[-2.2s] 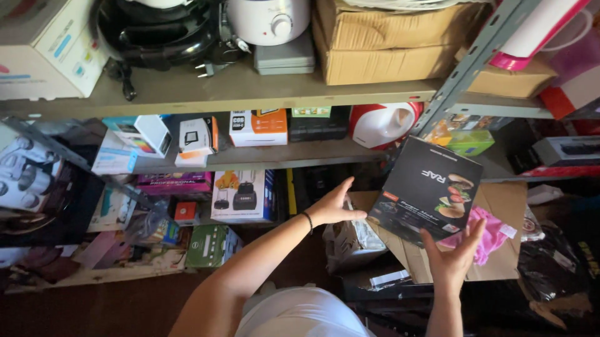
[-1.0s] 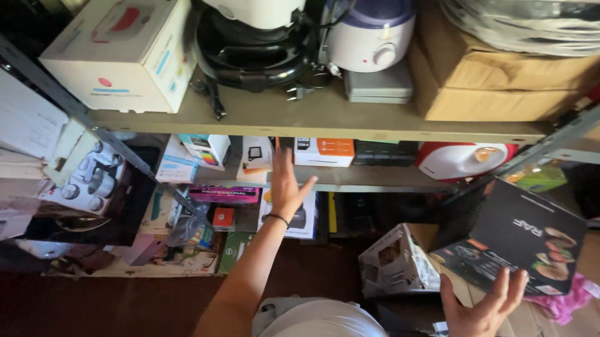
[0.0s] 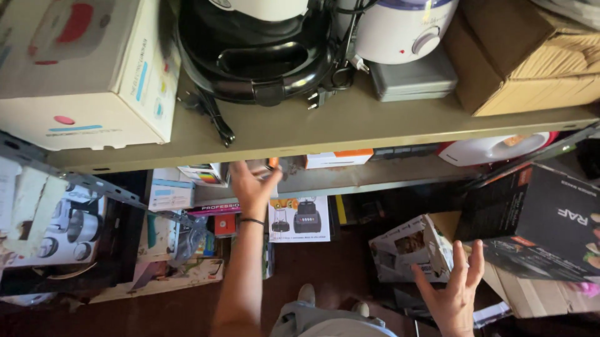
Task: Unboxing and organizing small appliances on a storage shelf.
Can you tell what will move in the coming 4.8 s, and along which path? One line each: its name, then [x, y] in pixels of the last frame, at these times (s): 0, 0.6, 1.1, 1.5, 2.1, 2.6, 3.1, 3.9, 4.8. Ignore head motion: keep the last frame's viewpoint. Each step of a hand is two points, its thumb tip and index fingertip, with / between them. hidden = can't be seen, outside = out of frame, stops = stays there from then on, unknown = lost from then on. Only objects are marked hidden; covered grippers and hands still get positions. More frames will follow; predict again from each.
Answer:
white massager box with blue product picture: hidden hidden hidden hidden hidden [251, 167] [255, 177] [323, 221] [465, 215]
small orange and white work light box: [262, 168] [264, 166] [262, 171] [262, 167] [263, 158] [260, 156] [260, 160] [267, 166] [267, 166]
left hand: [279, 170]/[249, 152] [281, 164]/[251, 154] [286, 188]/[242, 164] [274, 188]/[242, 161] [275, 173]/[254, 159] [272, 170]/[247, 165] [264, 186]/[244, 165] [300, 250]/[290, 199] [450, 242]/[476, 183]
right hand: [417, 267]/[458, 245] [412, 269]/[449, 245] [416, 272]/[455, 248] [412, 272]/[449, 247] [411, 272]/[444, 247] [411, 276]/[444, 250] [407, 279]/[442, 254] [412, 268]/[421, 226] [495, 225]/[494, 199]

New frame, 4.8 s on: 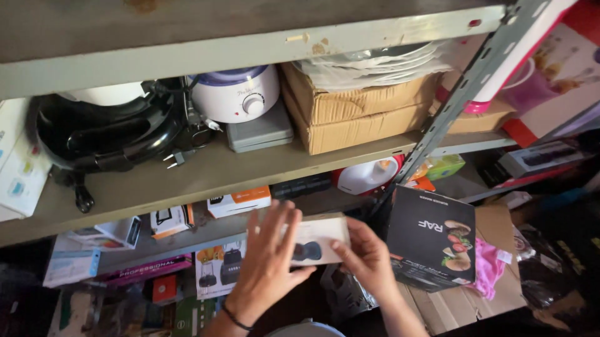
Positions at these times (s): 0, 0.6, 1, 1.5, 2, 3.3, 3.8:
white massager box with blue product picture: [309, 241] [292, 251] [287, 254] [282, 246] [280, 246] [284, 269] [271, 256]
left hand: [311, 268]/[295, 211] [297, 274]/[290, 225] [289, 276]/[293, 227] [283, 268]/[307, 221] [282, 272]/[297, 221] [288, 295]/[297, 243] [277, 280]/[291, 232]
right hand: [335, 245]/[337, 222] [338, 245]/[341, 228] [327, 255]/[324, 244] [322, 265]/[323, 253] [322, 279]/[320, 275] [308, 308]/[320, 243] [306, 288]/[319, 247]

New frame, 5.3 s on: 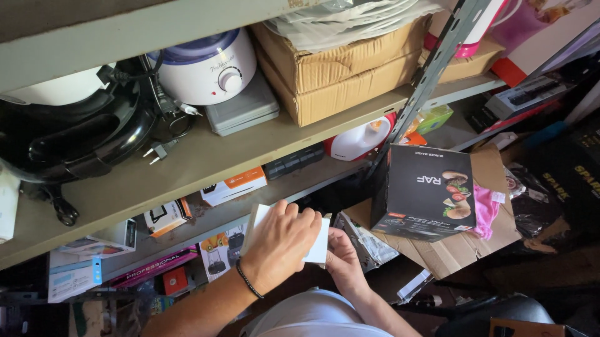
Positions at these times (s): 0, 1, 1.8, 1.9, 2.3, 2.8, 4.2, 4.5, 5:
white massager box with blue product picture: [289, 235] [291, 243] [276, 245] [277, 245] [280, 245] [276, 241] [281, 241] [284, 243] [288, 241]
blue and black butterfly-shaped massager pad: hidden hidden [325, 242] [325, 240] [331, 238] [337, 240] [361, 240] stops
left hand: [301, 240]/[311, 223] [302, 270]/[313, 223] [292, 265]/[301, 219] [291, 264]/[300, 218] [294, 268]/[303, 220] [286, 263]/[283, 216] [292, 266]/[281, 217] [295, 261]/[287, 220] [304, 262]/[290, 219]
right hand: [322, 251]/[322, 235] [316, 257]/[315, 232] [322, 256]/[323, 231] [326, 256]/[325, 230] [327, 249]/[333, 237] [355, 229]/[366, 235] [366, 249]/[371, 226] [361, 241]/[371, 226] [356, 245]/[367, 234]

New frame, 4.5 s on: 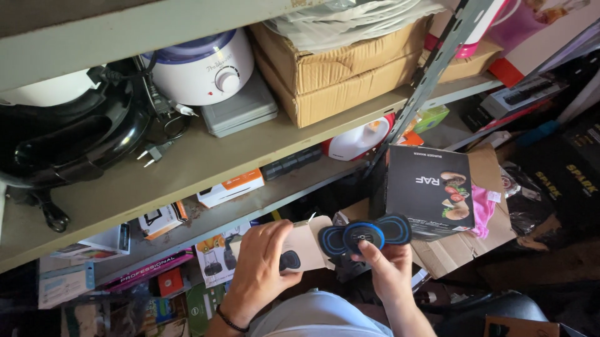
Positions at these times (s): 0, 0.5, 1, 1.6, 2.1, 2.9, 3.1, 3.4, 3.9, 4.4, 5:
white massager box with blue product picture: [286, 248] [291, 246] [300, 254] [300, 253] [302, 252] [314, 251] [323, 267] [324, 277] stops
blue and black butterfly-shaped massager pad: [364, 237] [364, 240] [353, 237] [343, 240] [337, 247] hidden hidden hidden hidden hidden hidden
left hand: [298, 266]/[290, 226] [306, 267]/[292, 224] [315, 266]/[301, 230] [316, 265]/[299, 227] [317, 265]/[299, 227] [331, 275]/[295, 223] [324, 270]/[300, 225] [326, 276]/[301, 231] [320, 267]/[310, 243] [306, 244]/[301, 224] [310, 241]/[311, 239]
right hand: [364, 245]/[373, 230] [358, 249]/[369, 238] [344, 247]/[359, 229] [340, 254]/[352, 236] [339, 253]/[344, 247] [343, 256]/[359, 237] [352, 254]/[365, 239] [351, 255]/[346, 235] [347, 256]/[346, 239] [346, 246]/[353, 240] [348, 240]/[340, 237]

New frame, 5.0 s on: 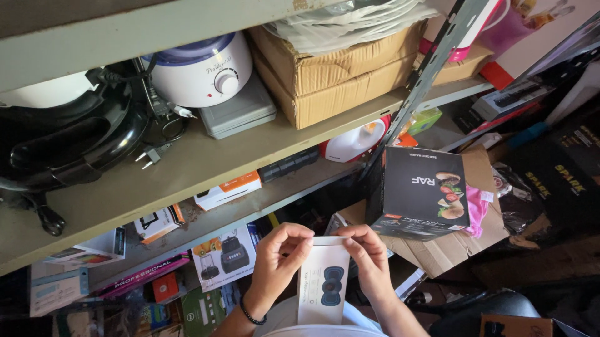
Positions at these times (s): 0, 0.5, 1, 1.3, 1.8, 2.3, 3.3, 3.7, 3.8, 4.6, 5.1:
white massager box with blue product picture: [323, 281] [324, 282] [325, 283] [325, 283] [326, 284] [329, 279] [389, 156] outside outside outside outside
left hand: [310, 241]/[311, 240] [311, 247]/[312, 241] [312, 248]/[314, 242] [313, 248]/[315, 241] [313, 250]/[314, 245] [318, 257]/[317, 237] [287, 221]/[256, 171] [283, 237]/[265, 198] [280, 238]/[264, 202] [237, 199]/[214, 174] outside
right hand: [347, 240]/[340, 237] [348, 238]/[340, 240] [347, 242]/[345, 243] [347, 241]/[346, 245] [348, 248]/[342, 245] [348, 253]/[347, 249] [438, 190]/[471, 160] outside outside outside outside

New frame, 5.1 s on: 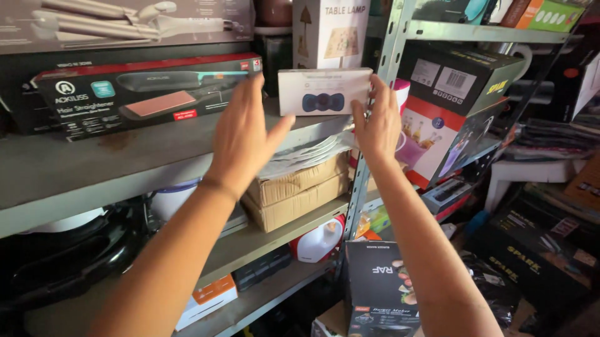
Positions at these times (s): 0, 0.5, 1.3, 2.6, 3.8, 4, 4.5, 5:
white massager box with blue product picture: [324, 93] [312, 93] [310, 87] [322, 87] stops
small orange and white work light box: hidden hidden hidden hidden outside [206, 322] [303, 97] [294, 83]
left hand: [288, 117]/[261, 78] [287, 88]/[271, 73] [287, 87]/[289, 86] [156, 269]/[162, 255] outside outside/[196, 293] [312, 138]/[292, 97] [311, 97]/[291, 57]
right hand: [357, 102]/[375, 76] [342, 122]/[357, 92] [328, 127]/[328, 104] [298, 236]/[300, 212] outside/[266, 321] outside [310, 136]/[346, 99] [305, 112]/[309, 84]

